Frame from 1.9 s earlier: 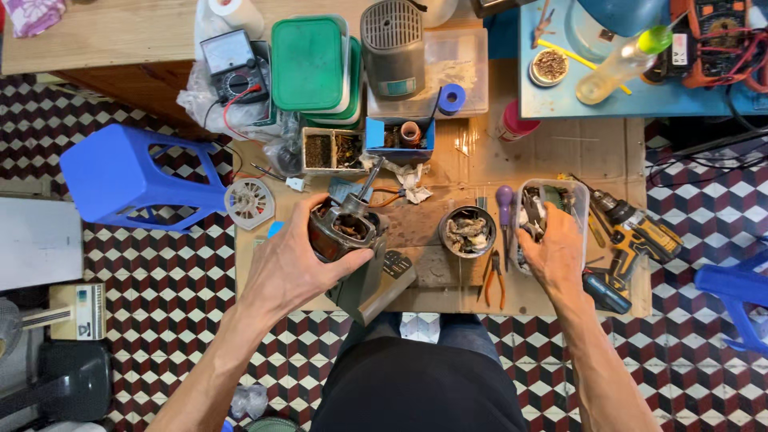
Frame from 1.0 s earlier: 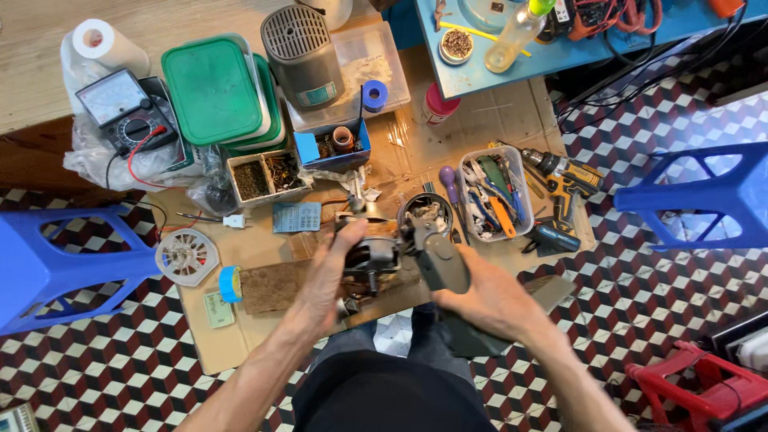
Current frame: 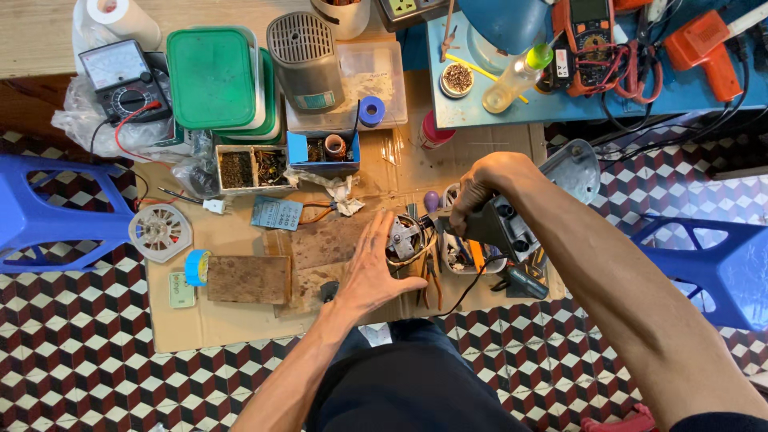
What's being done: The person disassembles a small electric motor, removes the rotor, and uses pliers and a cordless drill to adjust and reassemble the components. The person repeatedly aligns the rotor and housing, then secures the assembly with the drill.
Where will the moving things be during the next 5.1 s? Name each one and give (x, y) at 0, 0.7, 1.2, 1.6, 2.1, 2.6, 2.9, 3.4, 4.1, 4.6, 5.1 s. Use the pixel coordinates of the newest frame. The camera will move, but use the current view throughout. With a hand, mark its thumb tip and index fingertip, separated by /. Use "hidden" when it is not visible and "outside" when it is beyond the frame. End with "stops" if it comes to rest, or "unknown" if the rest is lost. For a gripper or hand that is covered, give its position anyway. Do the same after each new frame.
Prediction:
yellow and black cordless drill: (532, 262) (532, 262) (532, 262) (532, 262) (532, 262) (532, 262) (532, 262) (579, 204) (547, 240) (464, 228) (463, 230)
left hand: (419, 277)/(382, 211) (423, 249)/(378, 214) (423, 250)/(375, 221) (421, 244)/(374, 216) (422, 248)/(375, 217) (427, 254)/(380, 228) (424, 257)/(375, 228) (425, 248)/(376, 220) stops
right hand: (459, 223)/(479, 207) (435, 177)/(445, 158) (540, 158)/(527, 155) (535, 154)/(507, 161) (540, 168)/(530, 155) (525, 144)/(499, 151) (618, 205)/(596, 204) (522, 229)/(524, 222) (587, 292)/(591, 261) (534, 298)/(516, 271) (538, 306)/(518, 277)

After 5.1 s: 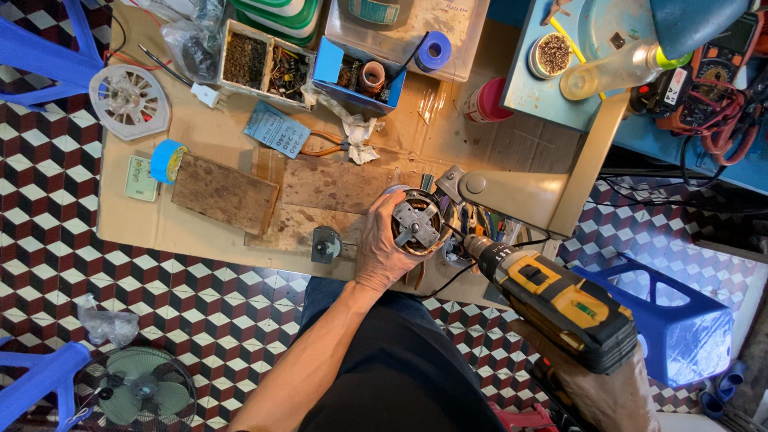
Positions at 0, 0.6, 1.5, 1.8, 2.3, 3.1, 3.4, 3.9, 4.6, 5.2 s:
yellow and black cordless drill: (559, 308) (550, 311) (536, 279) (521, 249) (525, 218) (544, 236) (591, 236) (533, 205) (530, 205) (490, 201)
left hand: (438, 244)/(400, 193) (438, 245)/(400, 193) (439, 245)/(402, 195) (440, 244)/(401, 192) (442, 244)/(403, 190) (431, 236)/(402, 182) (427, 234)/(402, 183) (427, 234)/(399, 182) (431, 238)/(401, 182) (421, 235)/(403, 181)
right hand: (532, 345)/(523, 309) (528, 345)/(527, 307) (534, 316)/(537, 257) (533, 279)/(515, 210) (541, 249)/(504, 193) (550, 274)/(546, 220) (590, 284)/(590, 251) (526, 245)/(532, 227) (525, 247)/(530, 224) (521, 227)/(466, 147)

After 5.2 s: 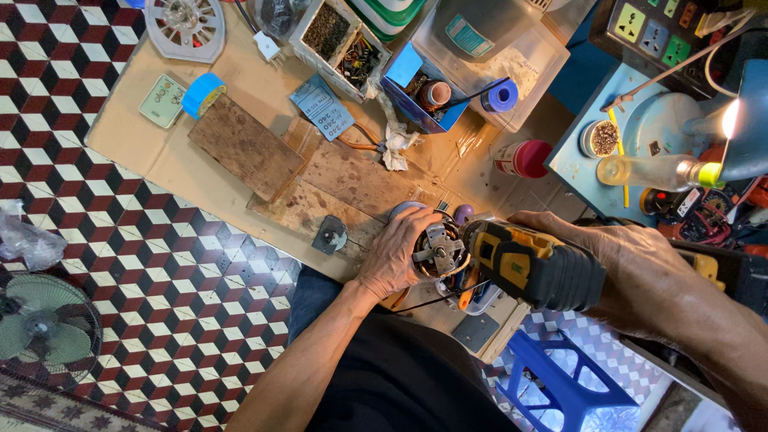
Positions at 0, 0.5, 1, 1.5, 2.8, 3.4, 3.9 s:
electric fan motor with attached grey-beige stand: (440, 248) (440, 249) (435, 237) (428, 236) (427, 235) (426, 235) (437, 234)
yellow and black cordless drill: (536, 266) (533, 274) (563, 266) (522, 262) (487, 260) (501, 246) (538, 333)
left hand: (430, 269)/(438, 214) (432, 271)/(438, 216) (440, 266)/(413, 205) (434, 262)/(409, 210) (436, 261)/(413, 206) stops
right hand: (547, 296)/(519, 208) (551, 301)/(515, 218) (550, 309)/(567, 278) (512, 303)/(522, 283) (481, 282)/(437, 207) (538, 252)/(472, 191) (520, 365)/(531, 339)

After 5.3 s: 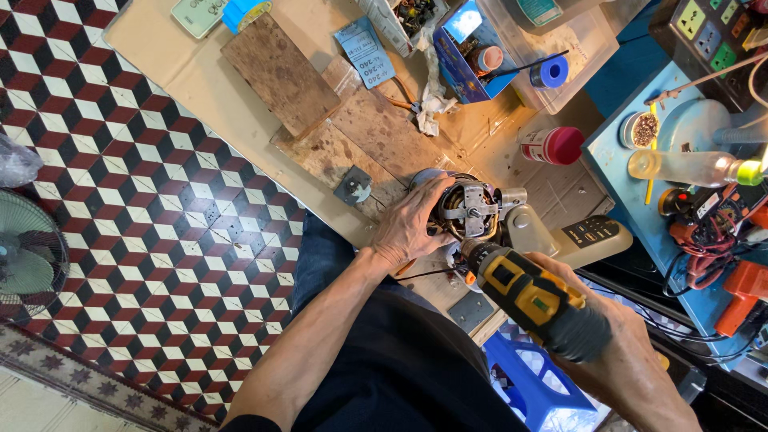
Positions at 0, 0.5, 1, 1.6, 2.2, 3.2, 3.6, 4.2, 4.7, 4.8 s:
electric fan motor with attached grey-beige stand: (468, 209) (467, 210) (461, 216) (448, 214) (445, 221) (445, 242) (445, 242) (445, 242) (445, 242) (451, 235)
yellow and black cordless drill: (538, 300) (542, 293) (593, 415) (543, 342) stops
small dark motor gearbox cover: (353, 186) (353, 186) (353, 186) (353, 186) (353, 186) (353, 186) (347, 215) (373, 232) hidden hidden
left hand: (456, 240)/(448, 177) (457, 242)/(447, 179) (445, 241)/(445, 183) (433, 241)/(426, 180) (422, 250)/(421, 184) (442, 188)/(444, 176) (329, 233)/(361, 197) (348, 240)/(388, 218) (420, 211)/(400, 240) (424, 203)/(405, 246)
right hand: (526, 330)/(534, 256) (528, 330)/(533, 251) (553, 422)/(568, 385) (517, 312)/(517, 305) (480, 319)/(481, 313) (394, 277)/(413, 279) (385, 274)/(406, 275) (392, 295)/(401, 294) (525, 321)/(525, 326) (554, 301)/(549, 307)

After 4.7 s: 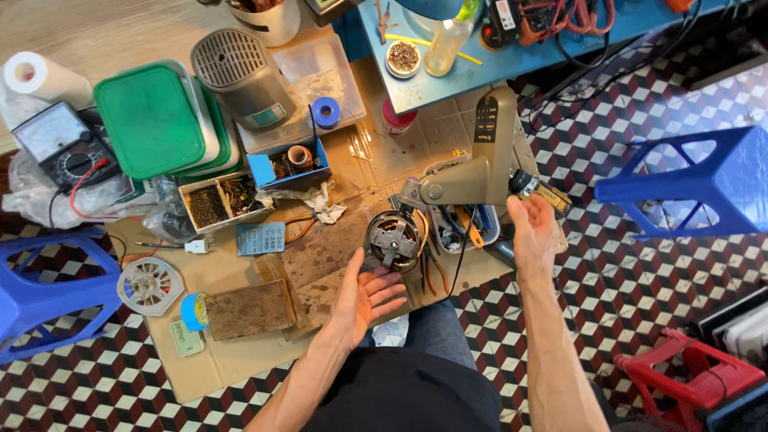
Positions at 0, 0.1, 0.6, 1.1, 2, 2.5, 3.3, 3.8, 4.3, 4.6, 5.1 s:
electric fan motor with attached grey-beige stand: (395, 239) (393, 235) (379, 230) (381, 225) (386, 253) (379, 260) (369, 284) (289, 277) (251, 257) (292, 249) (325, 272)
left hand: (357, 254)/(387, 270) (354, 245)/(395, 267) (343, 242)/(402, 258) (344, 231)/(406, 239) (356, 276)/(391, 262) (370, 279)/(370, 256) (371, 340)/(354, 255) (303, 343)/(257, 268) (262, 351)/(183, 259) (301, 318)/(238, 239) (329, 322)/(299, 246)
right hand: (513, 201)/(530, 194) (509, 165)/(527, 160) (460, 172)/(479, 137) (410, 199)/(403, 185) (441, 254)/(444, 227) (431, 275)/(433, 254) (425, 314)/(424, 292) (341, 302)/(339, 274) (299, 298)/(289, 249) (324, 276)/(315, 239) (429, 248)/(412, 231)

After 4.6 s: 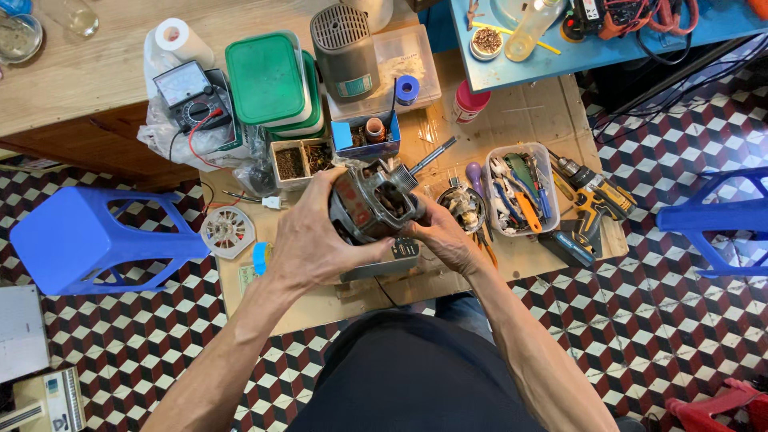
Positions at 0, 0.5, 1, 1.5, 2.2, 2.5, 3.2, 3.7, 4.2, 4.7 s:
electric fan motor with attached grey-beige stand: (372, 202) (404, 219) (392, 218) (409, 222) (400, 209) (401, 208) (398, 205) (396, 204) (391, 200) (387, 199)
left hand: (389, 243)/(347, 167) (409, 256)/(394, 182) (382, 260)/(389, 178) (436, 264)/(414, 179) (410, 193)/(403, 162) (410, 188)/(407, 164) (403, 182)/(402, 160) (402, 182)/(401, 160) (394, 175)/(393, 156) (387, 174)/(388, 157)
right hand: (400, 227)/(392, 197) (504, 208)/(487, 194) (483, 219)/(479, 225) (498, 199)/(501, 237) (501, 200)/(493, 242) (479, 219)/(488, 218) (479, 216)/(480, 219) (488, 195)/(490, 244) (478, 215)/(478, 205) (478, 206)/(477, 232)

